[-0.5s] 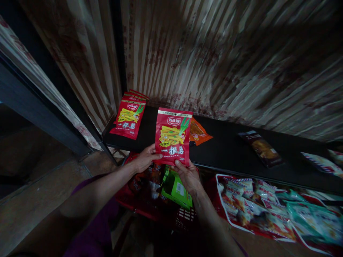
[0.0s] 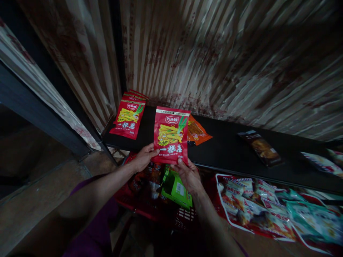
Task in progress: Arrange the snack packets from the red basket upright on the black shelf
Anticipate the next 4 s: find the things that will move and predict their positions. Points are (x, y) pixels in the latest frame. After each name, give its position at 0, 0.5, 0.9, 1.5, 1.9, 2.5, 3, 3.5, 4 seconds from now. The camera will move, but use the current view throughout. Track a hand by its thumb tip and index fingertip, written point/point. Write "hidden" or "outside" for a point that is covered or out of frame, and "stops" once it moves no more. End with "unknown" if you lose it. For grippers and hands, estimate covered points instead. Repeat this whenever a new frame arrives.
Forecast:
red snack packet with yellow sticks: (171, 136) (172, 137) (173, 137) (173, 140) (164, 145) (172, 163) (175, 169) (174, 170) (171, 166)
left hand: (163, 151)/(164, 146) (160, 147)/(161, 145) (158, 146)/(153, 133) (164, 155)/(169, 141) (162, 155)/(169, 151) (165, 161)/(168, 165) (166, 164)/(170, 169) (164, 157)/(170, 162) (162, 151)/(167, 155)
right hand: (178, 159)/(179, 157) (179, 161)/(179, 157) (179, 162)/(178, 156) (173, 175)/(176, 162) (163, 176)/(158, 163) (198, 156)/(194, 152) (193, 157)/(192, 156) (190, 157)/(189, 157) (190, 158)/(188, 155)

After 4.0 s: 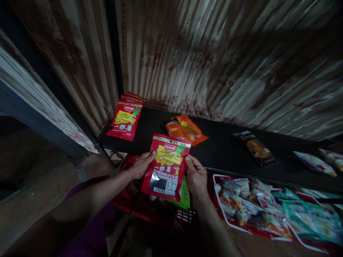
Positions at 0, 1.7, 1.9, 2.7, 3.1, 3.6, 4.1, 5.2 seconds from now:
red snack packet with yellow sticks: (167, 166) (161, 147) (164, 144) (173, 154) (159, 159) (153, 150) (159, 143) (123, 117)
left hand: (158, 151)/(163, 156) (149, 139)/(157, 139) (150, 142)/(163, 142) (152, 147)/(154, 139) (151, 139)/(154, 139) (145, 136)/(147, 136) (147, 156)/(148, 154) (109, 130)/(110, 125)
right hand: (186, 158)/(184, 155) (160, 170)/(168, 151) (157, 174)/(173, 150) (176, 163)/(174, 160) (166, 165)/(163, 163) (159, 166)/(160, 162) (161, 159)/(164, 152) (125, 130)/(130, 129)

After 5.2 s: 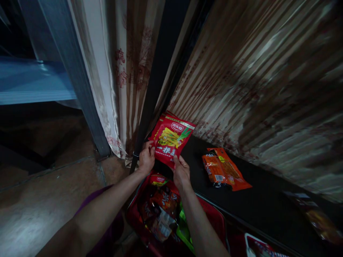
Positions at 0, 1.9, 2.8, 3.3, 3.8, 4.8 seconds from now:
red snack packet with yellow sticks: (170, 139) (166, 140) (164, 141) stops
left hand: (153, 147)/(154, 142) (154, 152)/(157, 143) (162, 156)/(161, 146) stops
right hand: (173, 155)/(173, 153) (169, 154)/(168, 156) (156, 132)/(159, 125) (160, 130)/(162, 124) (162, 132)/(166, 125) (167, 137)/(169, 129)

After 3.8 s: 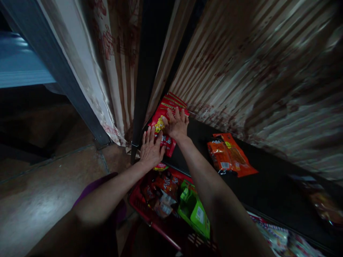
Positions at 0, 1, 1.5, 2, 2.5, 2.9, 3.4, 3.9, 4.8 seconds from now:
left hand: (164, 146)/(162, 132) (164, 147)/(162, 131) (165, 147)/(163, 131) (163, 148)/(164, 132) (161, 143)/(158, 128) (159, 137)/(159, 122) (160, 137)/(160, 125) stops
right hand: (163, 119)/(168, 109) (169, 124)/(172, 115) (168, 128)/(169, 119) (169, 133)/(174, 124) (174, 134)/(181, 127) (174, 133)/(176, 126) (180, 125)/(189, 123) (177, 117)/(178, 119) (179, 120)/(187, 115)

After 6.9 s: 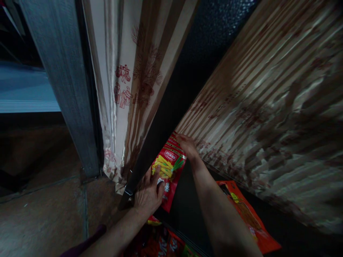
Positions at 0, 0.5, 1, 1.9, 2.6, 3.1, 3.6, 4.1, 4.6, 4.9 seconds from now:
left hand: (161, 183)/(160, 168) (160, 183)/(160, 167) (161, 183)/(160, 167) (160, 183)/(161, 167) (157, 183)/(156, 168) (155, 186)/(156, 169) (155, 185)/(155, 168) (159, 188)/(155, 168) (161, 191)/(155, 169) (163, 192)/(156, 169)

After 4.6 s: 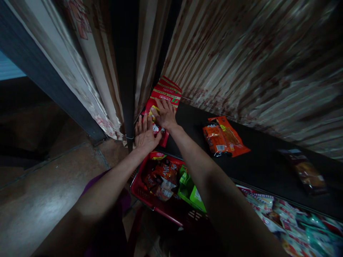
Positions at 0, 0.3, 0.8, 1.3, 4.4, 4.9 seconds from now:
red snack packet with yellow sticks: (157, 156) (157, 156) (157, 156) hidden (172, 173) (166, 176)
bright green snack packet: (191, 190) (191, 190) (191, 190) (191, 190) (191, 190) (217, 195)
left hand: (160, 132)/(151, 116) (161, 132)/(152, 115) (161, 134)/(167, 124) (170, 144)/(182, 139) (160, 166)/(157, 163) (158, 172)/(158, 171)
right hand: (152, 109)/(156, 99) (174, 128)/(176, 113) unknown

